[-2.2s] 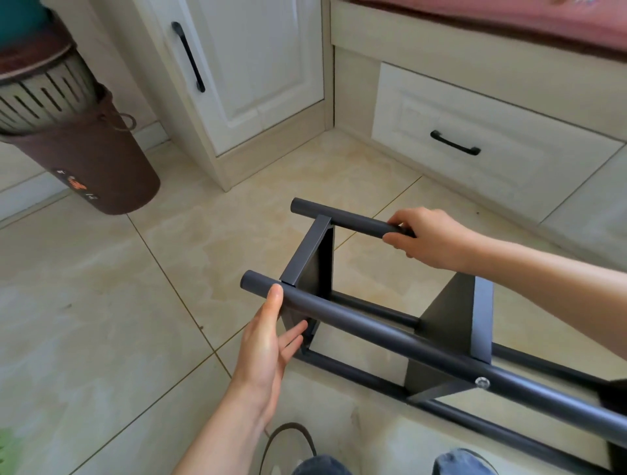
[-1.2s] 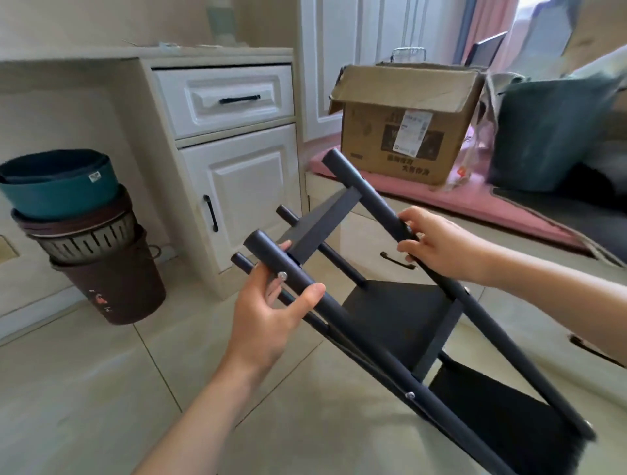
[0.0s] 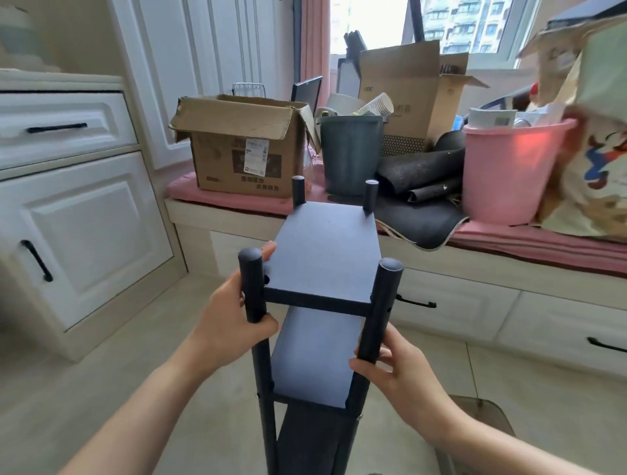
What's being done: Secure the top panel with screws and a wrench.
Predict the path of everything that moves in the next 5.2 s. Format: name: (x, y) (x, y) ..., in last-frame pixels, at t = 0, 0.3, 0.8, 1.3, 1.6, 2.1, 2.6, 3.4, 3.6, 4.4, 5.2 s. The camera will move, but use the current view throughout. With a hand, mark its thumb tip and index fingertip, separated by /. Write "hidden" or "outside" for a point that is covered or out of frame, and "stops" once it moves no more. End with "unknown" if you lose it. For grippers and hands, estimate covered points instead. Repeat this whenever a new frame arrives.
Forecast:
black three-tier shelf rack: (315, 345) (321, 354) (329, 298) (328, 271) (322, 270) (327, 264) (373, 355) (430, 357) (438, 352) (431, 355) (412, 390)
translucent gray plastic bin: (480, 421) (480, 421) (480, 421) (480, 421) (480, 421) (480, 421) (480, 421) (499, 460) (476, 459) (426, 474) outside
left hand: (264, 321)/(277, 247) (254, 313)/(208, 255) (347, 260)/(354, 281) (347, 270)/(341, 269) (345, 272)/(333, 269) (348, 273)/(345, 270) (352, 281)/(373, 292) (385, 283)/(424, 310) (393, 282)/(440, 312) (400, 285)/(434, 309) (411, 291)/(435, 300)
right hand: (350, 363)/(354, 340) (356, 366)/(360, 354) (356, 363)/(354, 347) (357, 360)/(358, 353) (356, 360)/(359, 352) (352, 359)/(358, 350) (445, 399)/(441, 390) (452, 465)/(454, 441) (426, 474)/(430, 437) (420, 451)/(408, 439) (456, 348)/(461, 346)

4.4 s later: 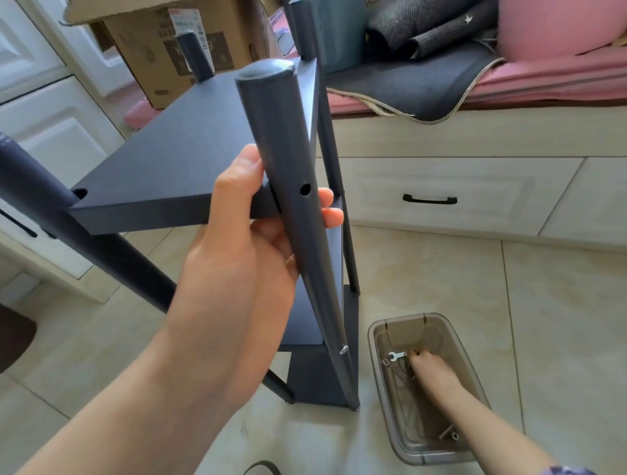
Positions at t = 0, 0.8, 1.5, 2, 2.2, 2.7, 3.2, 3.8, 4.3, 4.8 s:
black three-tier shelf rack: (312, 274) (277, 333) (252, 331) (245, 340) (236, 350) (236, 355) (237, 356) (209, 364) (233, 349) (224, 356)
translucent gray plastic bin: (423, 390) (418, 408) stops
silver screw: hidden (368, 240) (299, 220) (295, 220) (290, 220) (298, 216) (296, 213) hidden hidden (292, 221)
left hand: (251, 156)/(302, 189) (270, 164)/(310, 172) (227, 182)/(285, 180) (204, 173)/(283, 184) (201, 176)/(266, 183) (196, 181)/(267, 188) (196, 182)/(266, 196) (196, 182)/(247, 187) (193, 178)/(256, 185) (184, 172)/(257, 207)
right hand: (425, 363)/(414, 351) (379, 254)/(382, 252) (327, 252)/(320, 243) (298, 244)/(314, 237) (294, 235)/(310, 231) (302, 232)/(308, 232) (280, 229)/(311, 224) (270, 217)/(305, 228) (267, 219)/(302, 236) (284, 242)/(299, 231)

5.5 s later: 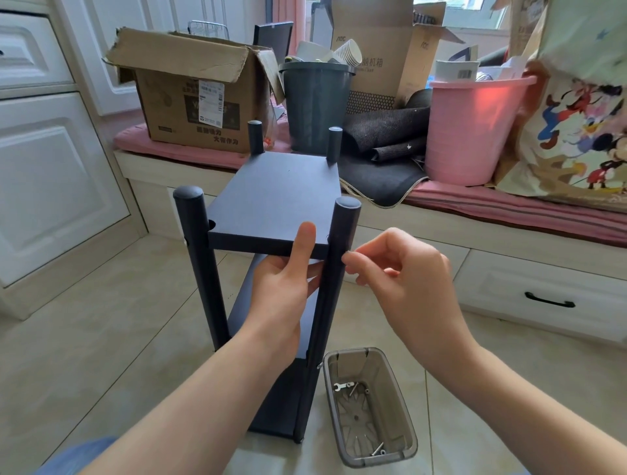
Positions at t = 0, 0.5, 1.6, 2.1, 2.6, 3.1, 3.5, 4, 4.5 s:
left hand: (308, 227)/(319, 241) (315, 230)/(327, 246) (304, 226)/(316, 243) (306, 227)/(327, 250) (304, 225)/(325, 253) (305, 226)/(319, 254) (305, 223)/(324, 254) (300, 223)/(319, 248) (305, 223)/(318, 238)
right hand: (344, 255)/(354, 261) (341, 255)/(352, 258) (334, 260)/(348, 259) (339, 268)/(345, 255) (335, 262)/(342, 253) (338, 263)/(344, 255) (336, 263)/(343, 258) (340, 265)/(347, 255) (340, 265)/(353, 265)

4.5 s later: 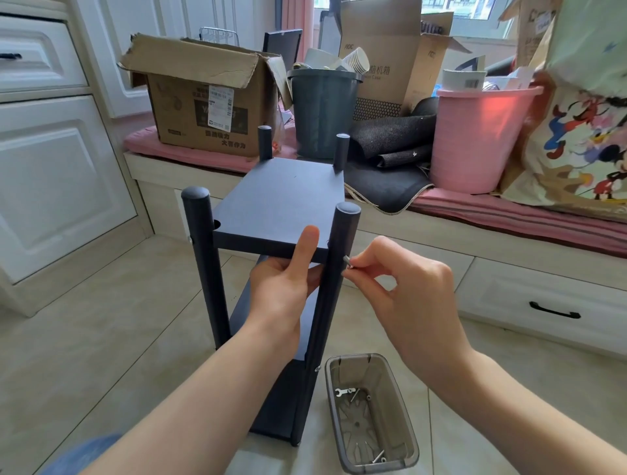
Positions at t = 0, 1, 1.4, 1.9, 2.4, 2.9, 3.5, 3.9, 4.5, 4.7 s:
black three-tier shelf rack: (307, 323) (305, 326) (298, 325) (298, 325) (297, 326) (298, 326) (294, 328) (274, 326) (223, 310) (228, 300)
silver screw: (348, 261) (346, 257) (343, 259) (342, 259) (342, 259) (340, 259) (338, 260) (306, 267) (214, 267) hidden
left hand: (314, 228)/(325, 243) (307, 227)/(324, 240) (323, 244)/(330, 244) (319, 241)/(326, 240) (319, 242)/(327, 242) (320, 244)/(324, 240) (320, 245)/(324, 242) (287, 242)/(305, 246) (227, 272)/(215, 205) (233, 264)/(231, 222)
right hand: (347, 271)/(360, 271) (339, 262)/(343, 255) (334, 266)/(345, 262) (339, 268)/(340, 257) (342, 263)/(343, 262) (341, 257)/(345, 263) (338, 259)/(342, 263) (308, 269)/(323, 201) (221, 270)/(239, 226) (243, 261)/(243, 222)

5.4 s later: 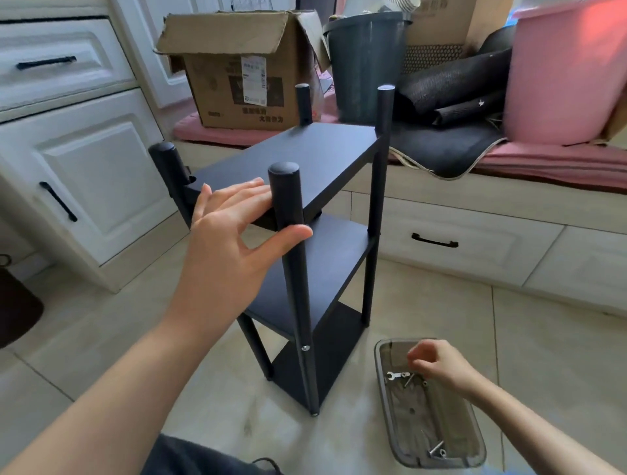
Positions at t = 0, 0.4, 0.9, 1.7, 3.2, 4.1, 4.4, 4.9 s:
black three-tier shelf rack: (309, 269) (339, 253) (347, 260) (352, 265) (340, 267) (294, 280) (263, 286) (283, 268)
translucent gray plastic bin: (428, 404) (428, 404) (428, 404) (405, 382) (408, 383) (405, 354) stops
small silver nut: hidden hidden hidden hidden hidden (350, 221) (300, 232) hidden
left hand: (310, 225)/(299, 194) (342, 215)/(334, 183) (349, 217)/(342, 187) (352, 216)/(346, 188) (350, 219)/(341, 190) (334, 220)/(328, 189) (284, 235)/(286, 201) (272, 241)/(277, 207)
right hand: (416, 368)/(410, 363) (400, 382)/(401, 387) (417, 420)/(405, 399) (401, 418)/(394, 420) (409, 407)/(400, 403) (350, 215)/(346, 219) (304, 234)/(292, 226) (263, 234)/(251, 227)

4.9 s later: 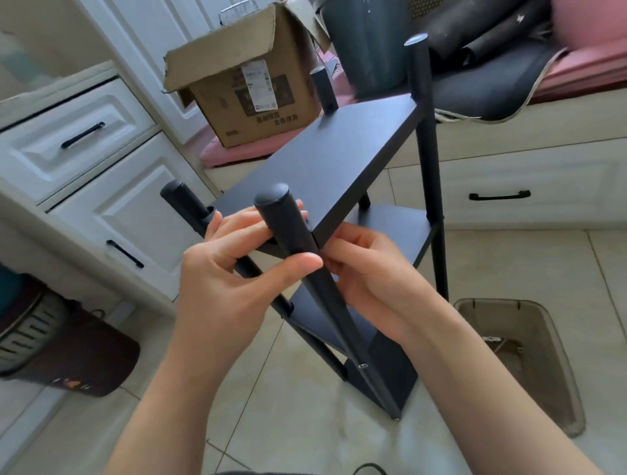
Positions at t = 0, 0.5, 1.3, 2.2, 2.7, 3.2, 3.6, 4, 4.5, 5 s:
black three-tier shelf rack: (343, 284) (383, 244) (323, 252) (297, 294) (272, 295) (276, 301) stops
left hand: (322, 255)/(319, 215) (295, 267)/(290, 220) (230, 285)/(233, 235) (131, 322)/(140, 278) (83, 300)/(109, 268) (93, 298)/(117, 272) (96, 300)/(120, 276) (99, 303)/(120, 276) (104, 302)/(126, 275) (104, 298)/(129, 272)
right hand: (310, 246)/(294, 241) (289, 241)/(270, 242) (227, 257)/(219, 256) (149, 303)/(130, 311) (127, 300)/(105, 298) (135, 299)/(119, 303) (132, 302)/(110, 302) (135, 304)/(111, 302) (130, 290)/(108, 293) (138, 290)/(112, 292)

